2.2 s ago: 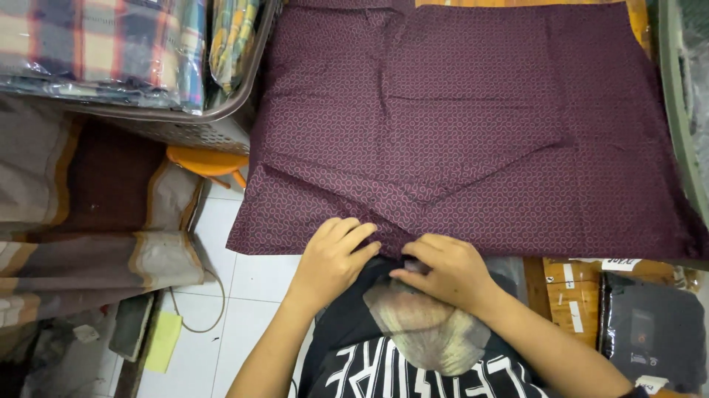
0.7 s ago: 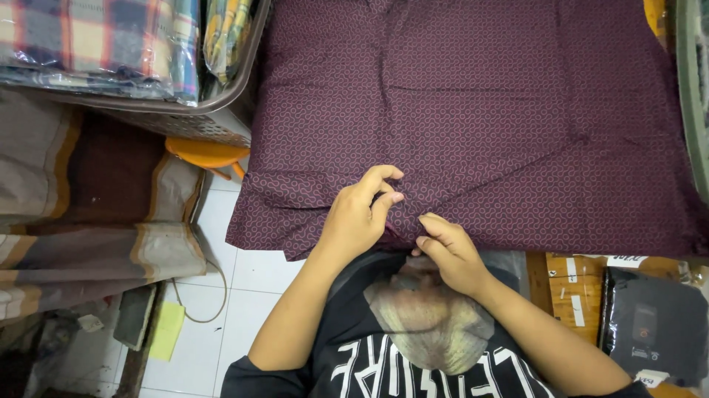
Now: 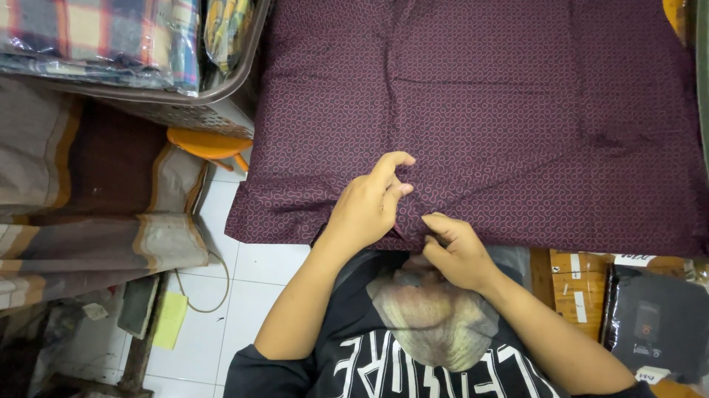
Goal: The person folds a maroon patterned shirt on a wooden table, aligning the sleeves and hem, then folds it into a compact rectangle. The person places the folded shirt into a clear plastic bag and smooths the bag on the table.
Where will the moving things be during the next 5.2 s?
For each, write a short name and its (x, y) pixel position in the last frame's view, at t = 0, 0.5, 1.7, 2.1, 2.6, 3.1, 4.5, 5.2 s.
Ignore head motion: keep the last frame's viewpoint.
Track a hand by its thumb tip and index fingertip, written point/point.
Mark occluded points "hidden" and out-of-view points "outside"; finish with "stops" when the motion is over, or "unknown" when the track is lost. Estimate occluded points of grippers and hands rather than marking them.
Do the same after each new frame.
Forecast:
left hand: (405, 186)/(409, 163) (421, 241)/(423, 171) (310, 272)/(307, 186) (262, 151)/(268, 145) (258, 171)/(266, 177) (255, 211)/(213, 183) (302, 100)/(295, 45) (283, 189)/(310, 150)
right hand: (431, 242)/(415, 236) (430, 240)/(408, 229) (419, 276)/(415, 240) (425, 155)/(404, 116) (416, 170)/(419, 116) (612, 152)/(629, 122) (451, 114)/(456, 91) (458, 227)/(458, 201)

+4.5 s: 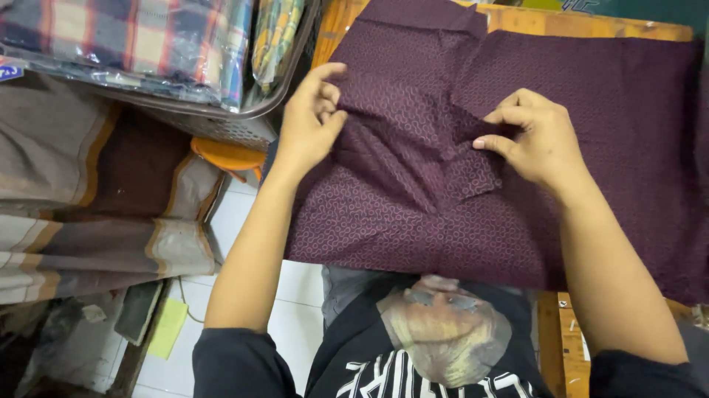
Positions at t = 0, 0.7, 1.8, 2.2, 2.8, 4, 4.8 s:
maroon patterned shirt: (504, 160) (495, 151) (492, 146) (491, 146) (505, 152) (493, 155) (476, 162)
left hand: (340, 118)/(341, 68) (315, 201)/(347, 166) (349, 177)/(349, 146) (341, 148)/(344, 144) (390, 193)/(388, 162) (364, 200)/(354, 155) (330, 220)/(330, 174)
right hand: (480, 142)/(487, 121) (483, 249)/(484, 225) (490, 187)/(472, 165) (486, 182)/(473, 169) (558, 191)/(567, 159) (461, 145)/(456, 122) (664, 221)/(670, 193)

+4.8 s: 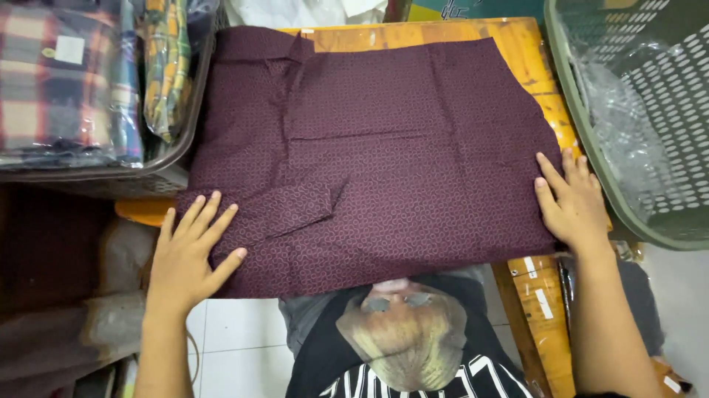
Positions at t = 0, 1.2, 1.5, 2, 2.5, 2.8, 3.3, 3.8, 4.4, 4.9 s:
maroon patterned shirt: (371, 166) (386, 156) (396, 153) (378, 142) (390, 202) (392, 205) (381, 206) (364, 208) (380, 204) (375, 201)
left hand: (244, 253)/(235, 208) (283, 80)/(267, 69) (270, 49)/(230, 38) (227, 45)/(197, 30) (226, 246)/(246, 237) (227, 281)/(244, 277) (274, 203)/(274, 166) (252, 242)/(252, 201) (249, 239)/(248, 199) (240, 236)/(236, 192)
right hand: (539, 180)/(540, 155) (493, 70)/(475, 45) (498, 66)/(474, 27) (551, 58)/(547, 47) (596, 149)/(566, 125) (598, 175)/(555, 143) (521, 119)/(515, 90) (516, 117)/(504, 99) (600, 84)/(614, 98) (487, 131)/(478, 106)

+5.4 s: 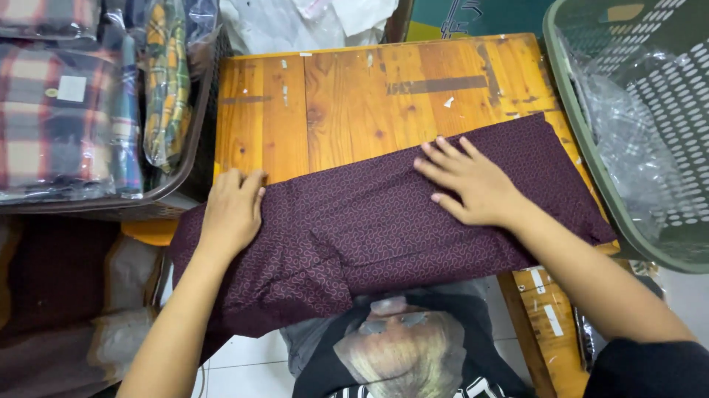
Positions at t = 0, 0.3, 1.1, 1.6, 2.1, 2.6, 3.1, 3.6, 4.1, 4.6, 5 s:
maroon patterned shirt: (385, 223) (390, 226) (396, 206) (395, 218) (366, 221) (380, 222) (383, 218) (374, 220) (364, 221) (378, 221) (351, 225)
left hand: (262, 193)/(262, 178) (245, 191)/(241, 191) (269, 195)/(253, 163) (197, 260)/(173, 246) (180, 271)/(168, 261) (295, 328)/(292, 305) (223, 282)/(229, 271) (283, 271)/(266, 237) (239, 284)/(224, 240) (338, 281)/(332, 233) (366, 248)/(352, 199)
right hand: (437, 192)/(419, 162) (476, 199)/(477, 154) (489, 152)/(494, 118) (510, 163)/(503, 133) (388, 295)/(356, 276) (369, 234)/(351, 222) (346, 191)/(344, 167) (326, 237)/(306, 212) (534, 175)/(564, 167) (553, 168)/(557, 163) (426, 203)/(424, 168)

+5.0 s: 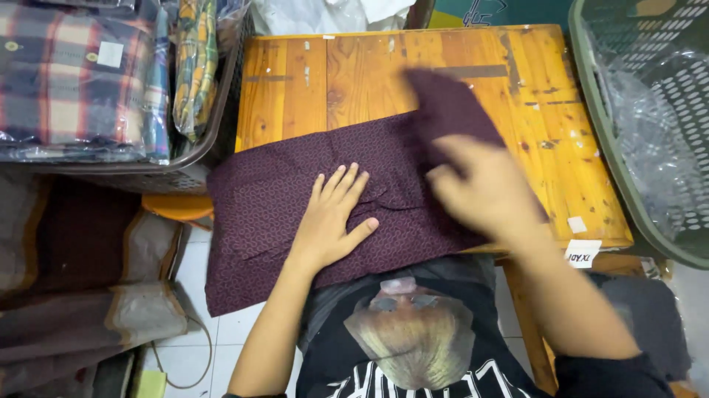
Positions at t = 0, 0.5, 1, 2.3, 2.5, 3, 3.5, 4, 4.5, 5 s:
maroon patterned shirt: (366, 199) (353, 192) (362, 189) (345, 190) (348, 191) (359, 188) (387, 181) (487, 191) (418, 191) (402, 188)
left hand: (378, 223)/(367, 176) (413, 236)/(409, 183) (430, 249)/(434, 200) (308, 161)/(316, 148) (296, 174)/(298, 157) (317, 165)/(312, 140) (481, 148)/(463, 91) (389, 196)/(379, 160) (382, 180)/(386, 154) (349, 177)/(342, 150)
right hand: (439, 180)/(439, 147) (472, 178)/(481, 142) (488, 165)/(484, 137) (351, 189)/(329, 140) (394, 175)/(389, 143) (394, 231)/(395, 177) (438, 230)/(525, 153) (708, 209)/outside (506, 216)/(510, 165) (466, 219)/(465, 182)

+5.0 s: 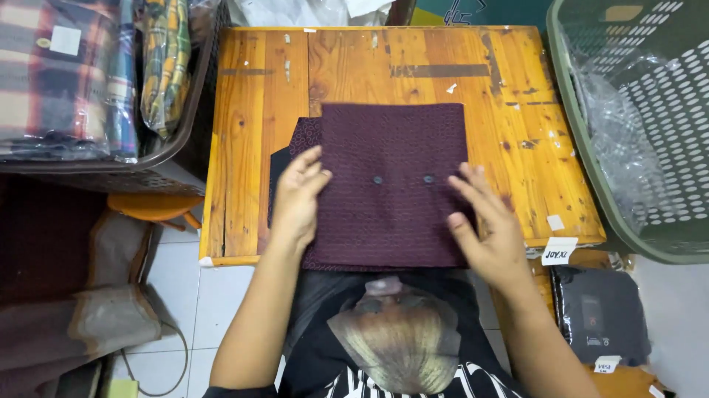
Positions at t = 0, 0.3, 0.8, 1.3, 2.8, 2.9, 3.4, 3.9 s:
maroon patterned shirt: (382, 186) (358, 188) (359, 191) (366, 190) (377, 181) (381, 182) (351, 193) (349, 190)
left hand: (328, 174)/(320, 147) (292, 178)/(281, 150) (304, 200)/(287, 168) (300, 206)/(275, 170) (300, 212)/(294, 174) (299, 211)/(294, 173) (255, 207)/(266, 169) (259, 204)/(264, 169)
right hand: (447, 218)/(445, 180) (428, 214)/(428, 179) (419, 184)/(421, 152) (407, 175)/(409, 143) (397, 176)/(385, 155) (420, 116)/(414, 97) (422, 124)/(424, 120) (332, 269)/(314, 207)

